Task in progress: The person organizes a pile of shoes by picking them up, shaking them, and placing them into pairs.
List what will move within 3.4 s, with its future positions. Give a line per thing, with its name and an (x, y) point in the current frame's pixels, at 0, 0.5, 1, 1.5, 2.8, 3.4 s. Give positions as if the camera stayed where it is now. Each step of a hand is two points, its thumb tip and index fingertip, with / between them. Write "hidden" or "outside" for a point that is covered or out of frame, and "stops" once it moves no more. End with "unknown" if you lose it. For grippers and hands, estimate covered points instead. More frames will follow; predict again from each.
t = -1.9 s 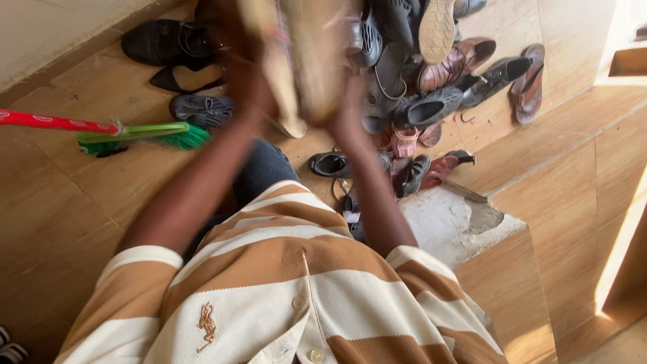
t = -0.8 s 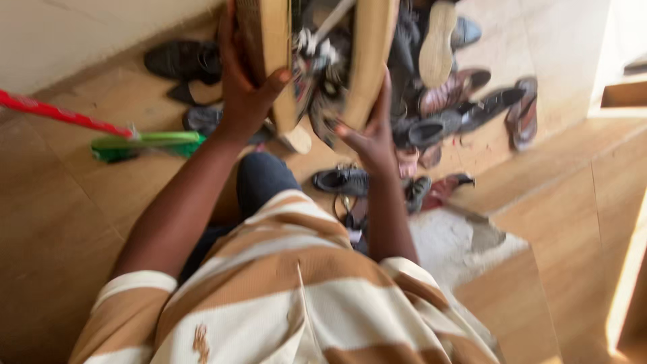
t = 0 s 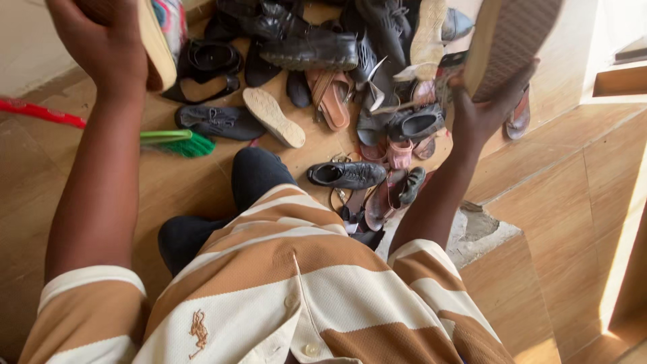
black floral sneaker with white laces: (157, 40) (222, 55) (286, 66) (280, 68) (134, 246) (83, 255)
black floral sneaker with white laces: (505, 42) (383, 60) (331, 73) (322, 71) (194, 205) (169, 268)
left hand: (146, 10)/outside (170, 23)/(186, 9) (273, 61)/(255, 4) (271, 71)/(242, 10) (155, 247)/(151, 230) (174, 273)/(177, 252)
right hand: (447, 77)/(525, 63) (371, 95)/(414, 54) (355, 84)/(362, 59) (347, 85)/(362, 58) (220, 195)/(210, 193) (171, 262)/(169, 250)

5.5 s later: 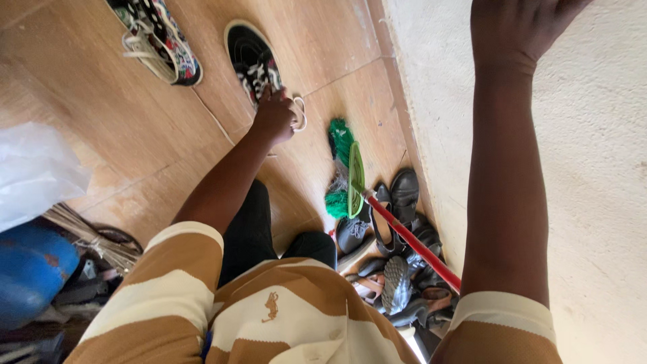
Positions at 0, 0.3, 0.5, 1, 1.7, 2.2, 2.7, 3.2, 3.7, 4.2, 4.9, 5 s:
black floral sneaker with white laces: (255, 66) (262, 69) (270, 65) (276, 69) (291, 143) (292, 140) (306, 140) (305, 141) (306, 134) (291, 128) (322, 62) (309, 7)
left hand: (292, 132)/(292, 120) (301, 158)/(293, 154) (277, 125)/(274, 121) (291, 116)/(289, 117) (298, 175)/(302, 173) (296, 181)/(300, 177) (311, 178)/(306, 166) (316, 174)/(320, 166) (308, 182)/(303, 178) (305, 154)/(290, 120) (308, 79)/(308, 72) (301, 39)/(301, 30)

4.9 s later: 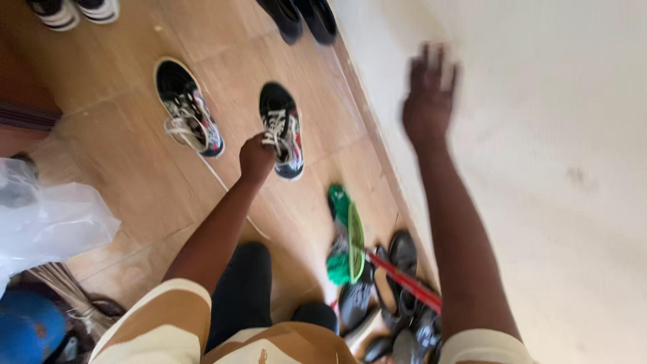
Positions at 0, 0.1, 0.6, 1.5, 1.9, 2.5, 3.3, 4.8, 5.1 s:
black floral sneaker with white laces: (281, 129) (270, 84) (223, 18) hidden hidden hidden hidden hidden hidden
black floral sneaker with white laces: (189, 107) (189, 107) (189, 107) (325, 184) (327, 200) (329, 187) (328, 177) (324, 177) (322, 179)
left hand: (270, 142)/(271, 135) (263, 108)/(263, 99) (216, 26)/(193, 1) (297, 212)/(292, 204) (306, 220)/(304, 207) (297, 199)/(302, 181) (309, 213)/(306, 210) (300, 232)/(308, 218) (293, 216)/(295, 203)
right hand: (414, 94)/(413, 65) (428, 72)/(425, 44) (406, 68)/(423, 40) (333, 246)/(339, 235) (315, 245)/(324, 226) (344, 229)/(347, 229) (313, 237)/(316, 223) (314, 229)/(317, 216) (315, 225)/(318, 212)

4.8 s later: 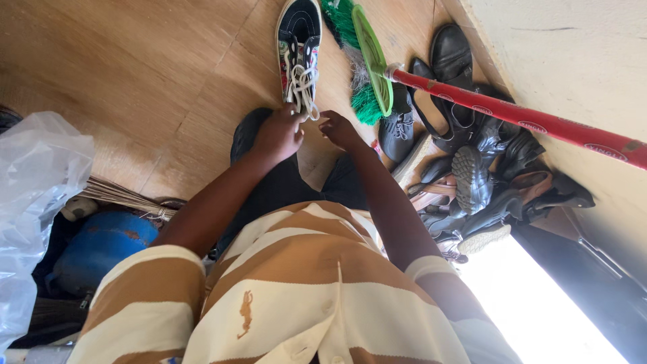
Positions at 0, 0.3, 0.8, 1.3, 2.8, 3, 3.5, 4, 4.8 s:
black floral sneaker with white laces: (299, 56) (297, 59) (296, 54) (300, 57) (308, 42) (310, 40) (302, 47) (302, 56) (294, 66)
left hand: (296, 133)/(299, 114) (282, 117)/(278, 101) (303, 70)/(293, 66) (307, 115)/(303, 111) (320, 63)/(309, 34) (315, 93)/(312, 73) (305, 110)/(303, 103) (293, 147)/(297, 131) (299, 137)/(303, 121)
right hand: (321, 127)/(320, 112) (315, 120)/(315, 105) (356, 139)/(352, 124) (356, 147)/(356, 135) (360, 147)/(360, 137) (340, 143)/(339, 127) (314, 149)/(309, 119) (309, 134)/(299, 110) (328, 162)/(320, 150)

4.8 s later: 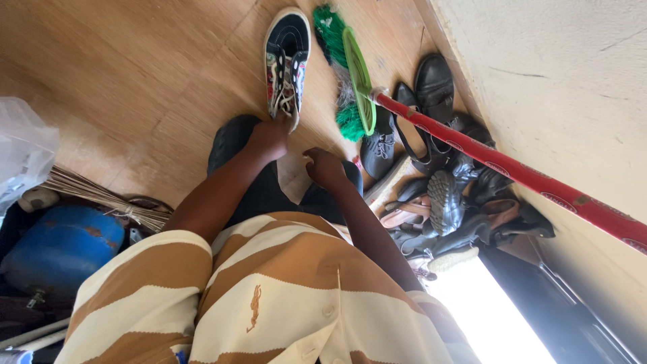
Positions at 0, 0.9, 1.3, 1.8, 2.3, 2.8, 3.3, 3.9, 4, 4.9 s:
black floral sneaker with white laces: hidden hidden outside outside outside (382, 33) stops
black floral sneaker with white laces: (287, 68) (274, 99) (226, 70) outside outside outside outside (330, 15) stops
left hand: (284, 137)/(290, 122) (267, 130)/(259, 122) (220, 109)/(221, 100) outside outside outside outside (264, 151)/(262, 147) (263, 159)/(263, 145) (399, 205)/(416, 184)
right hand: (311, 164)/(304, 153) (282, 196)/(280, 191) (282, 92)/(287, 78) outside outside outside outside (229, 121)/(221, 94) (269, 151)/(268, 135) (333, 208)/(328, 209)

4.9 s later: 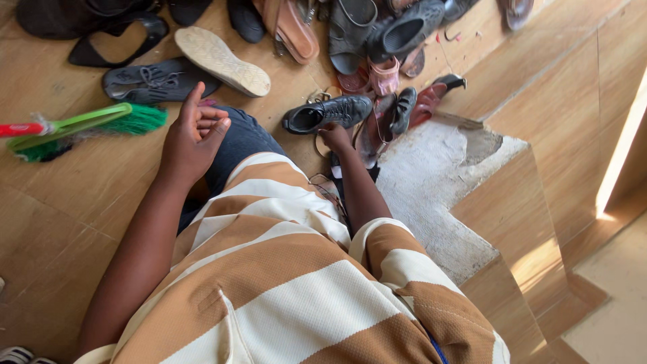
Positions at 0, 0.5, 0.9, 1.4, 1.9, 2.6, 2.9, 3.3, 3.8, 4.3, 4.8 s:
small black lace-up shoe: (328, 113) (326, 115) (326, 118) (271, 52) (297, 84) stops
dark grey perforated clog: (407, 30) (407, 30) (407, 30) (407, 30) (407, 30) (430, 32) (416, 23) (377, 0) outside (272, 94) (305, 61)
dark grey perforated clog: hidden hidden outside outside outside outside outside outside outside (366, 3) outside
left hand: (226, 122)/(198, 84) (240, 119)/(221, 76) (242, 125)/(224, 82) (233, 117)/(209, 76) (236, 118)/(217, 78) (234, 118)/(218, 79) (228, 114)/(212, 78) (230, 114)/(213, 80) (213, 108)/(188, 77) (190, 85)/(176, 52) (158, 114)/(141, 83)
right hand: (315, 128)/(319, 130) (305, 122)/(314, 129) (308, 121)/(312, 127) (281, 94)/(287, 81) (339, 85)/(344, 77) (374, 57)/(390, 53) (350, 41)/(371, 10) outside (324, 42)/(339, 33) (410, 16)/outside (328, 9)/outside

